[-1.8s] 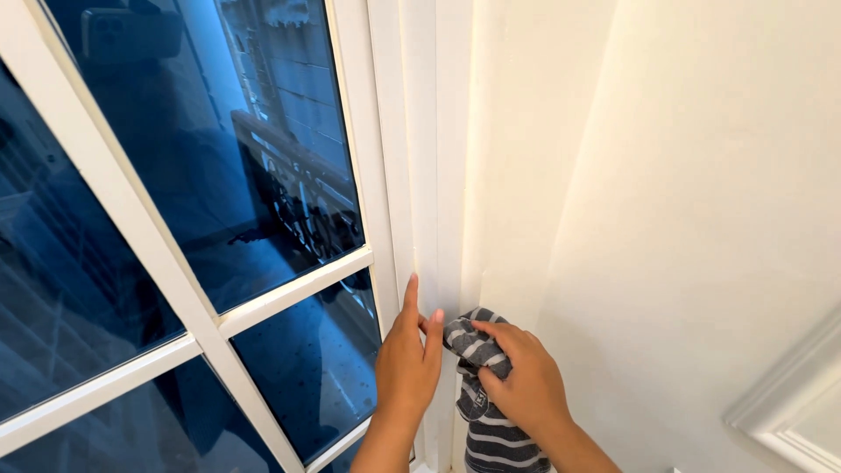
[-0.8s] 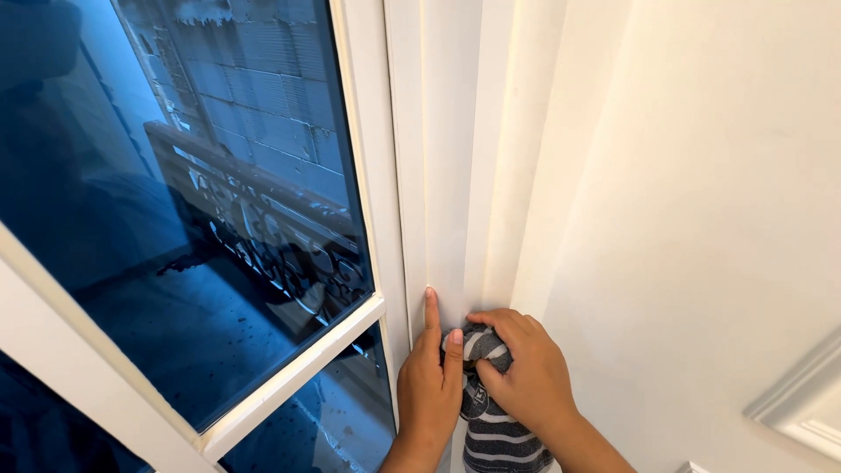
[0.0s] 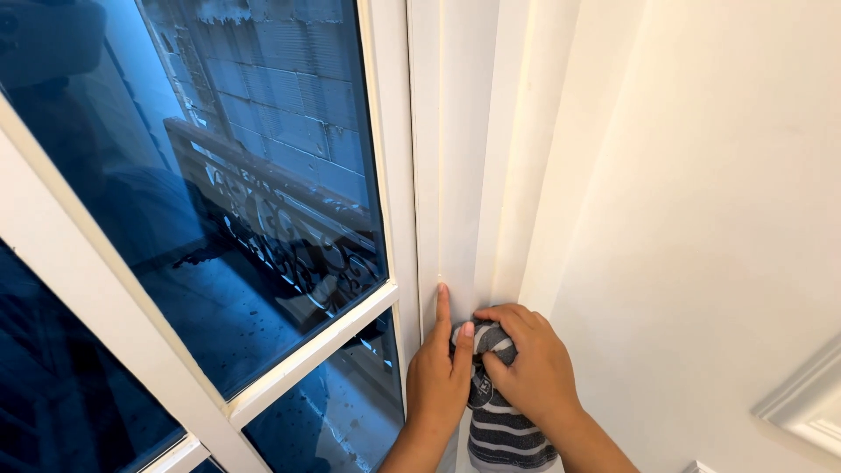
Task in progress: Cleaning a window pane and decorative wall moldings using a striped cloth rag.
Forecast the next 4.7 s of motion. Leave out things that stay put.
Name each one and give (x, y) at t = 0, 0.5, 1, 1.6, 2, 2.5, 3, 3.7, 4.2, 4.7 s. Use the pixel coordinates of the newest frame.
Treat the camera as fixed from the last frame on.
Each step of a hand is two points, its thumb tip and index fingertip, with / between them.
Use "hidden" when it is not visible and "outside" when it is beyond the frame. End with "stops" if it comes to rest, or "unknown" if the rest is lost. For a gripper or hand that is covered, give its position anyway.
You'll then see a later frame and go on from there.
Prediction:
gray and white striped cloth rag: (499, 397) (500, 401) (526, 368) (521, 379) (550, 317) (497, 379) (543, 356) (536, 396) (542, 437) (778, 420)
left hand: (470, 325)/(438, 285) (467, 330)/(437, 292) (482, 355)/(430, 304) (490, 358)/(433, 306) (482, 358)/(447, 306) (478, 402)/(456, 348) (469, 411)/(442, 364) (479, 467)/(456, 424) (499, 462)/(475, 409) outside/(550, 430)
right hand: (489, 352)/(481, 316) (488, 352)/(480, 319) (541, 328)/(527, 290) (527, 341)/(513, 304) (582, 301)/(603, 264) (485, 400)/(492, 359) (575, 339)/(592, 310) (529, 380)/(543, 326) (546, 441)/(532, 395) (713, 421)/(764, 376)

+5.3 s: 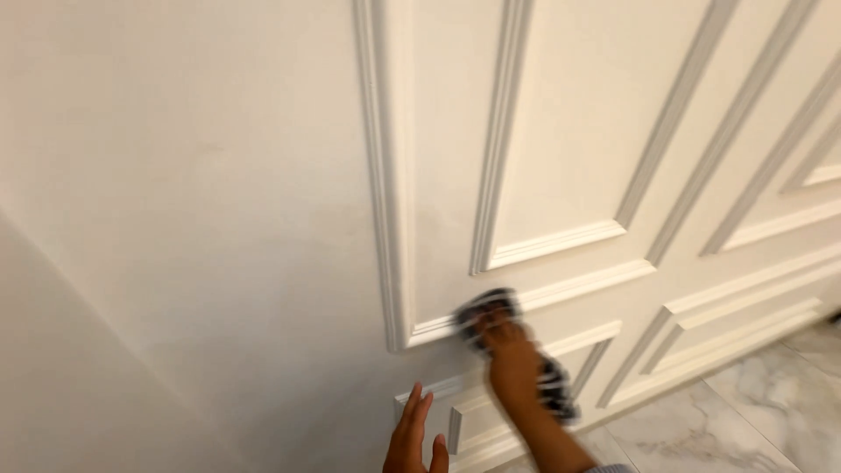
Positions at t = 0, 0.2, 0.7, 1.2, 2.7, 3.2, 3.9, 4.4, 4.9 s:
gray and white striped cloth rag: (513, 348) (474, 352) (596, 319) (613, 303) (499, 290) (501, 292) (524, 155) (526, 255) (626, 258)
left hand: (434, 437)/(428, 398) (452, 403)/(438, 355) (499, 361)/(486, 314) (520, 344)/(496, 302) (439, 328)/(412, 278) (477, 314)/(463, 257) (510, 248)/(453, 203) (523, 294)/(486, 257) (590, 294)/(563, 249)
right hand: (505, 355)/(480, 315) (469, 357)/(443, 321) (591, 311)/(564, 270) (609, 302)/(581, 259) (504, 311)/(469, 265) (494, 316)/(484, 254) (483, 175)/(506, 92) (514, 270)/(505, 239) (626, 267)/(616, 227)

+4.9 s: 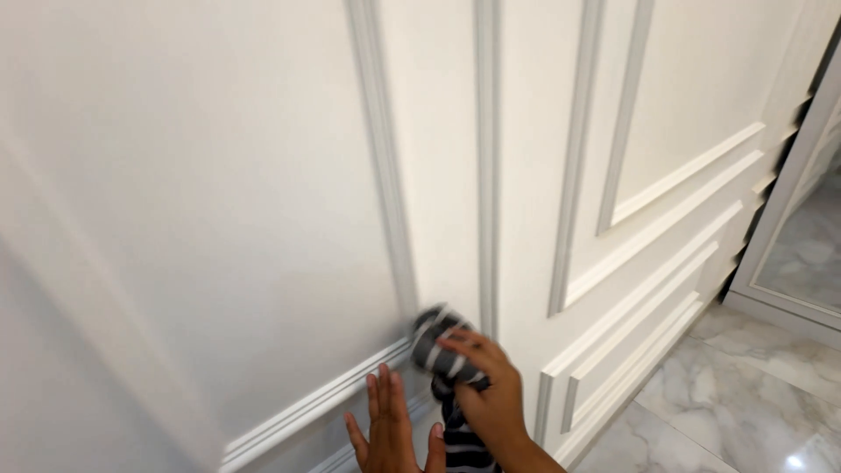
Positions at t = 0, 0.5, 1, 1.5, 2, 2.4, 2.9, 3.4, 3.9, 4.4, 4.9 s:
gray and white striped cloth rag: (452, 381) (471, 336) (500, 282) (495, 360) (526, 344) (595, 320) (531, 305) (532, 299) (537, 287) (552, 272) (572, 249)
left hand: (432, 426)/(390, 378) (479, 387)/(433, 348) (487, 365)/(441, 322) (483, 364)/(460, 321) (536, 350)/(513, 302) (538, 334)/(506, 297) (541, 352)/(510, 321) (542, 314)/(511, 291) (556, 300)/(521, 277) (577, 290)/(538, 264) (595, 259)/(558, 237)
right hand: (458, 389)/(433, 347) (472, 356)/(449, 318) (491, 284)/(494, 231) (489, 385)/(495, 358) (495, 357)/(501, 332) (584, 316)/(573, 303) (511, 343)/(494, 321) (509, 332)/(497, 321) (520, 328)/(513, 324) (543, 316)/(533, 307) (561, 287)/(546, 277)

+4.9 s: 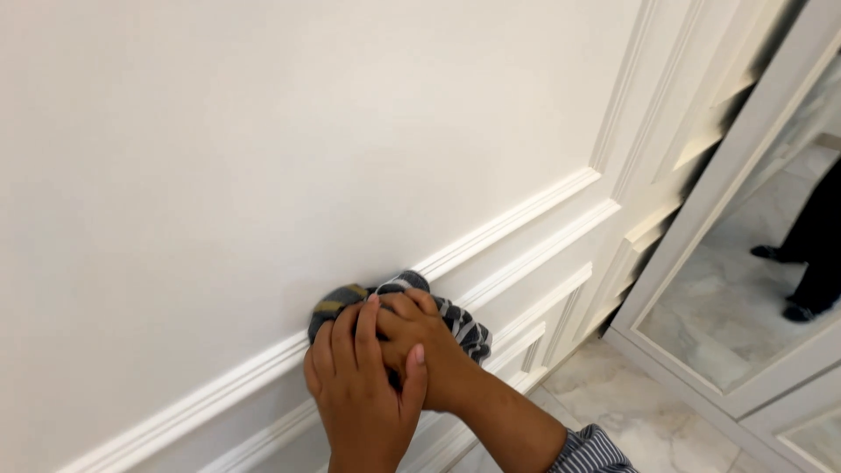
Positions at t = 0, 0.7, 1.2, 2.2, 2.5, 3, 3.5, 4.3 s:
gray and white striped cloth rag: (397, 318) (508, 250) (514, 254) (675, 193) (636, 212) (556, 295) (600, 270) (541, 328)
left hand: (416, 347)/(370, 302) (531, 245)/(480, 208) (531, 249)/(488, 211) (658, 279)/(634, 217) (616, 287)/(600, 229) (547, 309)/(518, 259) (565, 384)/(540, 332) (537, 396)/(504, 341)
right hand: (364, 372)/(352, 350) (468, 266)/(455, 246) (470, 271)/(459, 245) (655, 233)/(665, 188) (592, 234)/(616, 194) (539, 324)/(527, 304) (601, 245)/(625, 207) (535, 337)/(511, 305)

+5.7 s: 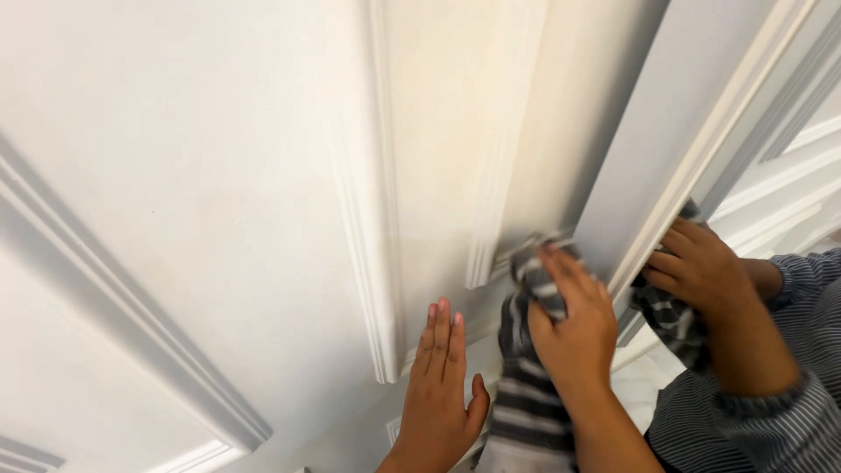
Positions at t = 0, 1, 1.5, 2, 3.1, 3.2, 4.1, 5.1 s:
gray and white striped cloth rag: (534, 355) (532, 342) (565, 160) (540, 313) (532, 380) (519, 374) (498, 420) outside
left hand: (474, 378)/(456, 316) (479, 375)/(453, 316) (470, 369)/(445, 315) (467, 385)/(442, 340) (482, 444)/(453, 392) (479, 442)/(450, 389) (465, 472)/(419, 439) outside/(358, 454)
right hand: (536, 304)/(540, 251) (547, 289)/(548, 260) (511, 136)/(551, 76) (521, 330)/(536, 290) (532, 364)/(535, 326) (510, 375)/(517, 342) (479, 387)/(471, 390) outside/(374, 438)

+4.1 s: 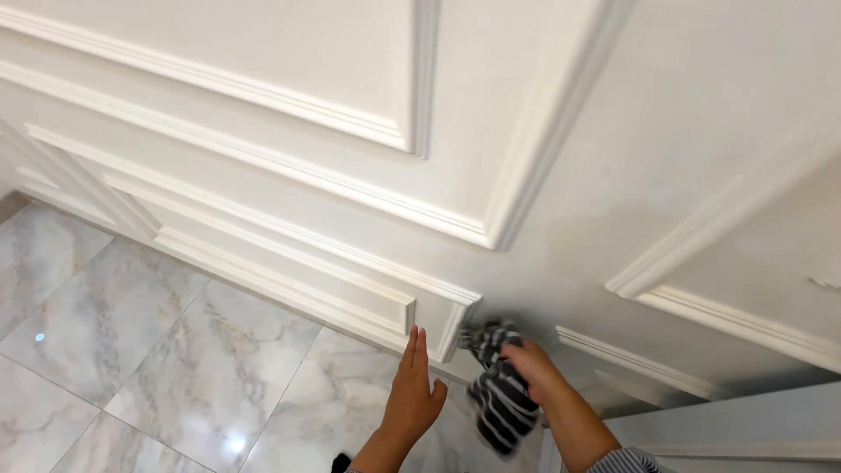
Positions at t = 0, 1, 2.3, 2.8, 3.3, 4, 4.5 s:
gray and white striped cloth rag: (499, 384) (373, 337) (390, 323) (361, 340) (353, 332) (453, 317) (447, 311)
left hand: (435, 382)/(419, 329) (367, 333)/(358, 284) (324, 308)/(332, 301) (308, 346)/(323, 296) (351, 327)/(329, 317) (423, 357)/(403, 309) (435, 349)/(424, 309)
right hand: (504, 347)/(496, 344) (389, 352)/(373, 281) (399, 258)/(390, 275) (383, 280)/(364, 293) (375, 335)/(359, 329) (457, 339)/(439, 312) (456, 339)/(435, 306)

